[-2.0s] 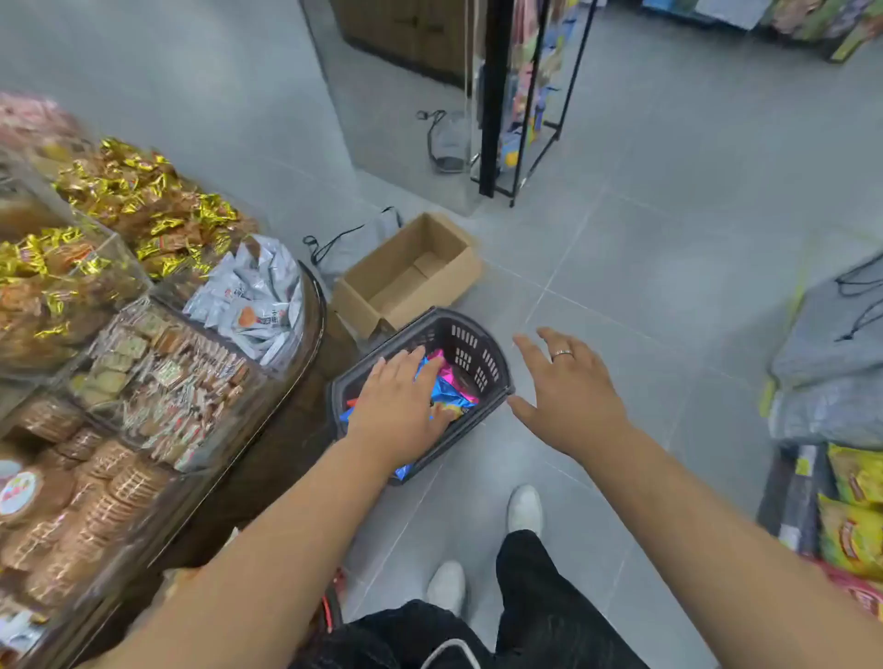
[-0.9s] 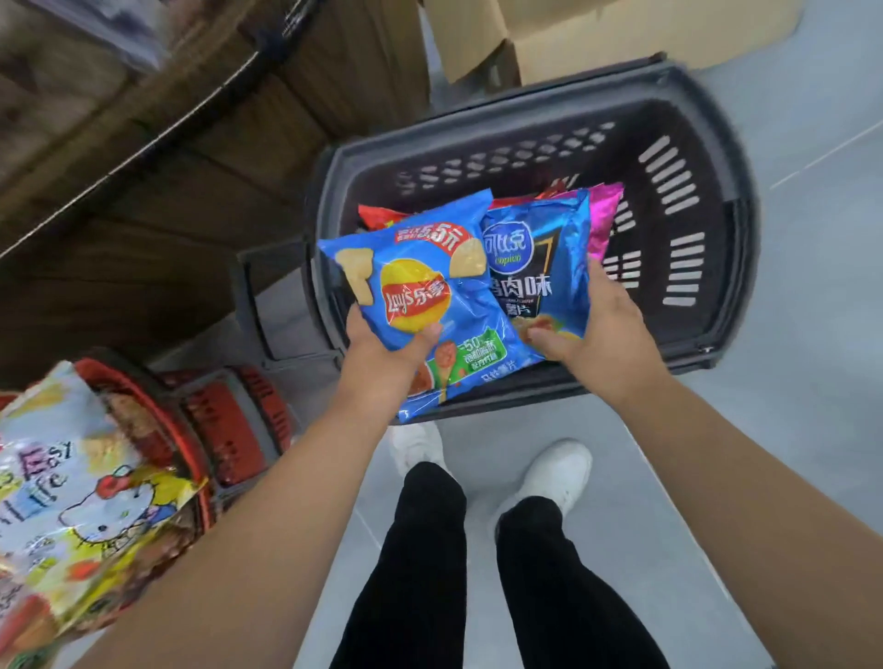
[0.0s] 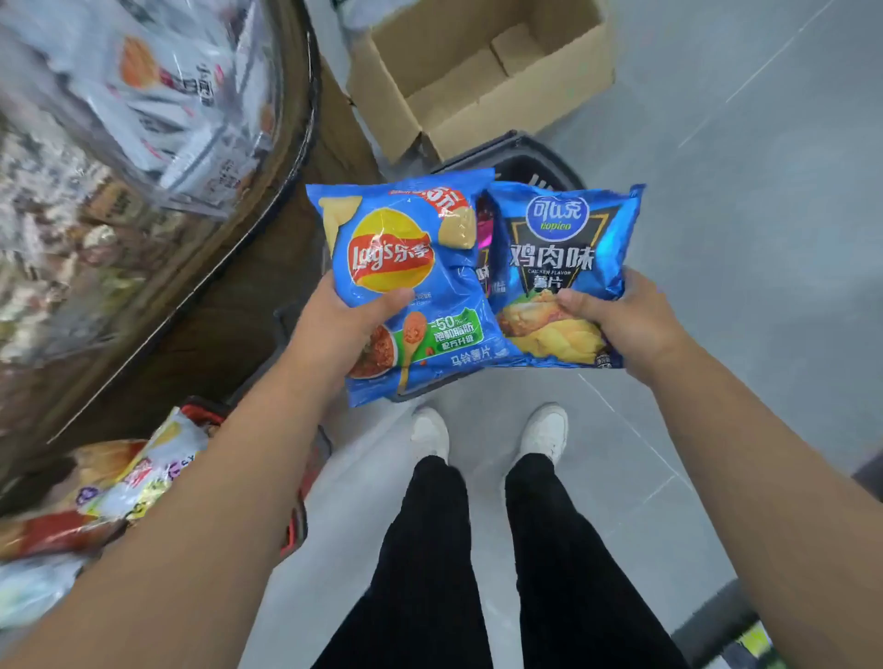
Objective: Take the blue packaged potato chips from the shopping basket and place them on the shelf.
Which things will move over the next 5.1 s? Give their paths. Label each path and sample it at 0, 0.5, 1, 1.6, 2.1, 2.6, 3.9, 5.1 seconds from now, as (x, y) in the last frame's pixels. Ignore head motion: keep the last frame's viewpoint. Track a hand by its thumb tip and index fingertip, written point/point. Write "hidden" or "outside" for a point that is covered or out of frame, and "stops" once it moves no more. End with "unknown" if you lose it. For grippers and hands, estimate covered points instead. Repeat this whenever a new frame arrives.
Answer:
blue Lay's chip bag: (407, 283) (822, 318) hidden hidden hidden hidden hidden hidden
blue Copico chicken chip bag: (559, 276) outside hidden hidden hidden hidden hidden hidden
left hand: (422, 280)/(385, 263) outside/(839, 246) unknown
right hand: (558, 294)/(572, 272) outside unknown

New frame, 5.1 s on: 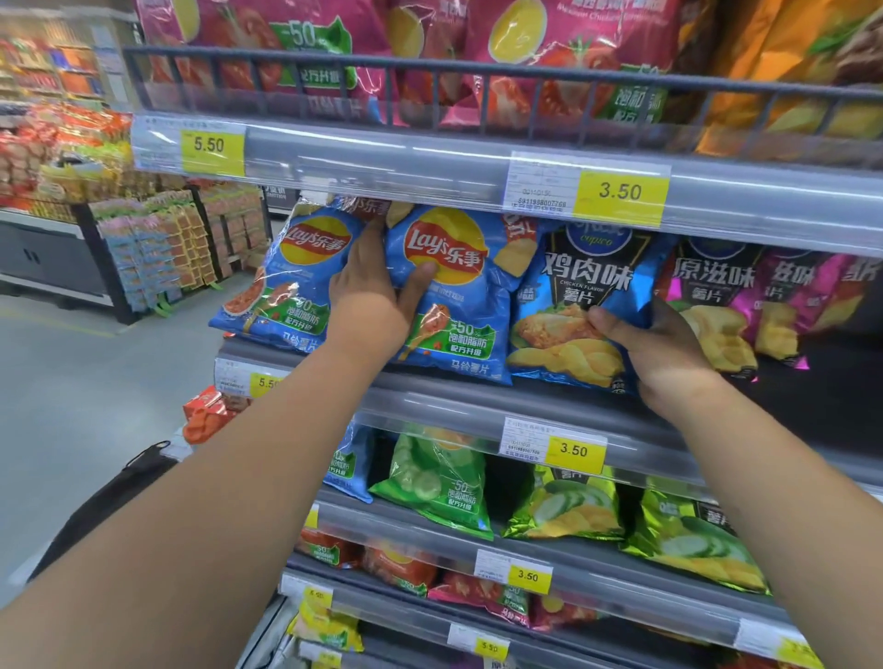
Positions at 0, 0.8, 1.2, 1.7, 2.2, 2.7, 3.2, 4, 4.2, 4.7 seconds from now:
blue Lay's chip bag: (453, 290) (457, 298) (458, 297) (460, 295) (451, 294) (424, 287) (424, 287) (424, 287) (424, 287) (473, 291)
blue Copico chicken chip bag: (582, 303) (589, 307) (587, 310) (582, 305) (579, 304) (573, 302) (569, 302) (587, 301) (589, 300) (605, 306)
second blue Lay's chip bag: (292, 276) (292, 276) (292, 276) (292, 276) (292, 276) (292, 276) (313, 274) (349, 268) (327, 275) (327, 275)
left hand: (429, 261)/(377, 218) (475, 328)/(401, 225) (468, 331)/(393, 227) (453, 319)/(390, 232) (441, 315)/(381, 232) (406, 290)/(363, 253) (348, 290)/(282, 258) (371, 270)/(305, 247) (440, 296)/(375, 254) (468, 325)/(422, 248)
right hand: (585, 305)/(603, 294) (590, 309)/(618, 280) (598, 311)/(619, 281) (588, 318)/(619, 286) (585, 320)/(613, 285) (579, 316)/(613, 282) (568, 308)/(596, 280) (595, 308)/(613, 287) (594, 310)/(615, 287) (612, 317)/(644, 292)

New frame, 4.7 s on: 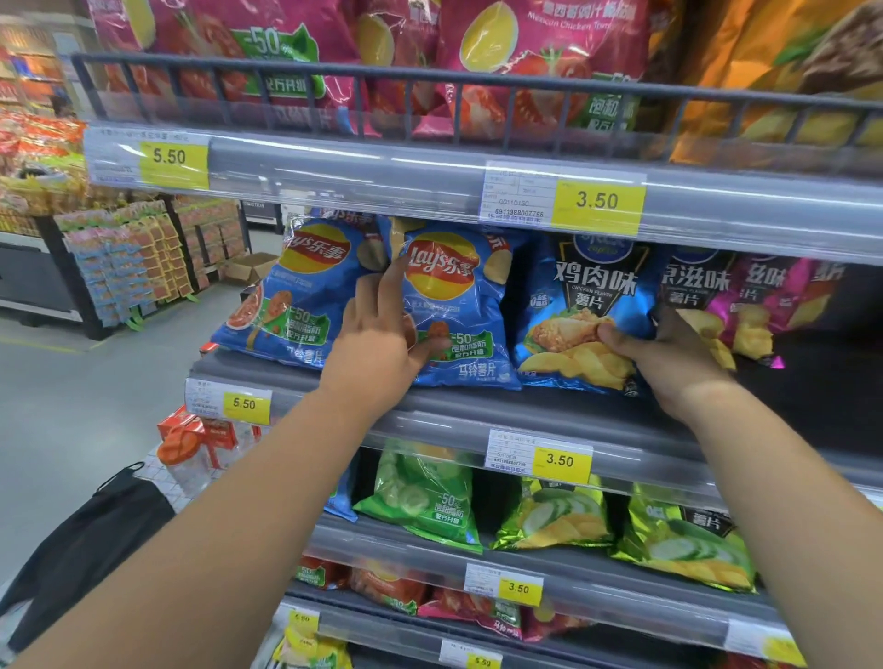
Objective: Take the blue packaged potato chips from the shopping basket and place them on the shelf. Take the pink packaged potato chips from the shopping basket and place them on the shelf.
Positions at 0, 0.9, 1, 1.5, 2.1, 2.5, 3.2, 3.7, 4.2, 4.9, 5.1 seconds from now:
blue Lay's chip bag: (453, 303) (458, 304) (465, 302) (428, 303) stops
left hand: (450, 335)/(401, 258) (481, 350)/(430, 275) (510, 360)/(464, 287) (797, 591)/(777, 474) unknown
right hand: (594, 322)/(624, 296) (607, 332)/(664, 284) (610, 347)/(673, 282) (830, 593)/(878, 514) unknown

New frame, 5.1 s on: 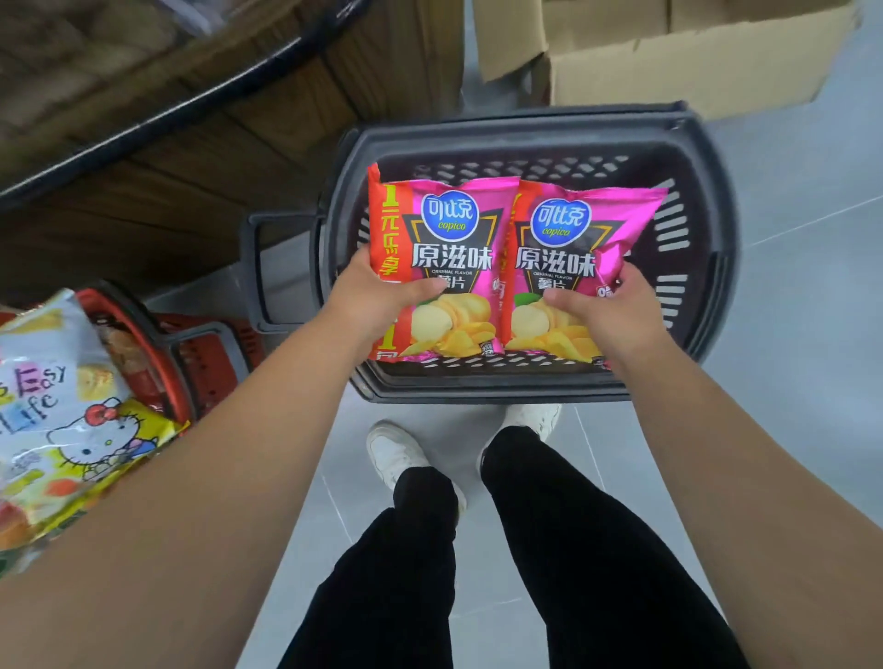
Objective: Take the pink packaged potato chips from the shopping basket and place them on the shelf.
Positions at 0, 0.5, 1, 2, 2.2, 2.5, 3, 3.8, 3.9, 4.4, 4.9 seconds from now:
pink and orange Copico chip bag: (439, 265) (550, 74) hidden hidden hidden hidden hidden hidden hidden hidden hidden

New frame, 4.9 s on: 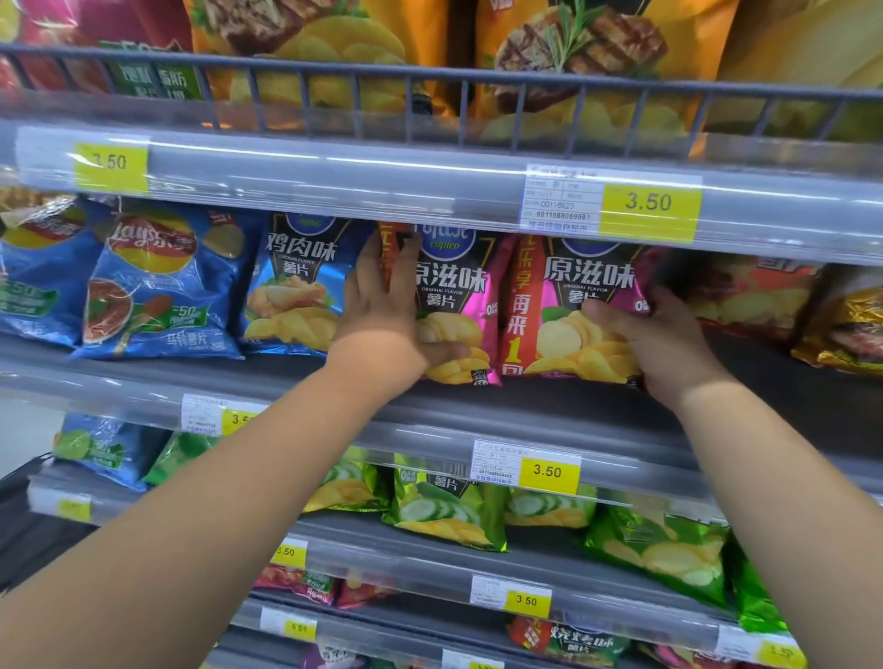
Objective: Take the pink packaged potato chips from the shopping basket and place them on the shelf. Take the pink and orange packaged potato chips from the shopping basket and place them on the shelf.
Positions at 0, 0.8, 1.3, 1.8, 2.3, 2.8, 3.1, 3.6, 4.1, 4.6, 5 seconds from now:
pink and orange Copico chip bag: (444, 301) (444, 295) (442, 296) (439, 294) (421, 295) stops
pink and orange Copico chip bag: (577, 309) (572, 303) (554, 298) stops
left hand: (469, 343)/(410, 225) (467, 338)/(413, 227) (462, 341)/(416, 233) (457, 360)/(436, 281) (450, 396)/(429, 332) (390, 574)/(331, 481) outside unknown
right hand: (583, 303)/(600, 287) (567, 340)/(618, 281) (549, 335)/(598, 277) (560, 339)/(625, 272) (525, 403)/(562, 326) (462, 566)/(463, 457) outside unknown

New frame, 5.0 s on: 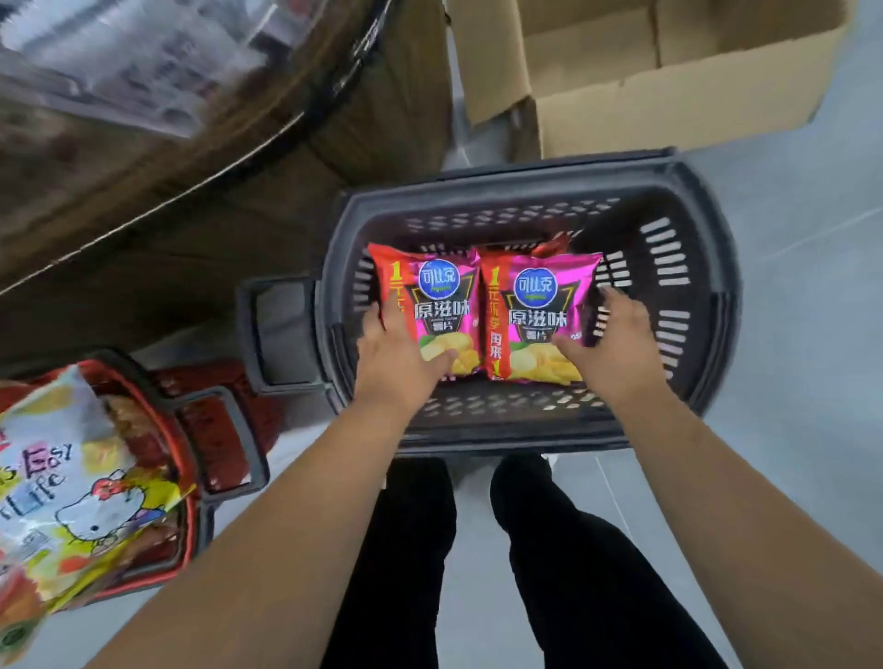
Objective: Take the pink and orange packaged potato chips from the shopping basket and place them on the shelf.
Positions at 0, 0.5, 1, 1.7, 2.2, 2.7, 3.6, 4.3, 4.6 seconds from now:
pink and orange Copico chip bag: (430, 312) (427, 314) (464, 282) hidden hidden hidden hidden hidden hidden
pink and orange Copico chip bag: (535, 314) (535, 314) (665, 334) hidden hidden hidden hidden hidden hidden
left hand: (453, 352)/(390, 292) (442, 323)/(412, 304) (489, 303)/(448, 255) unknown
right hand: (553, 341)/(601, 295) (527, 331)/(550, 307) (656, 357)/(678, 323) unknown

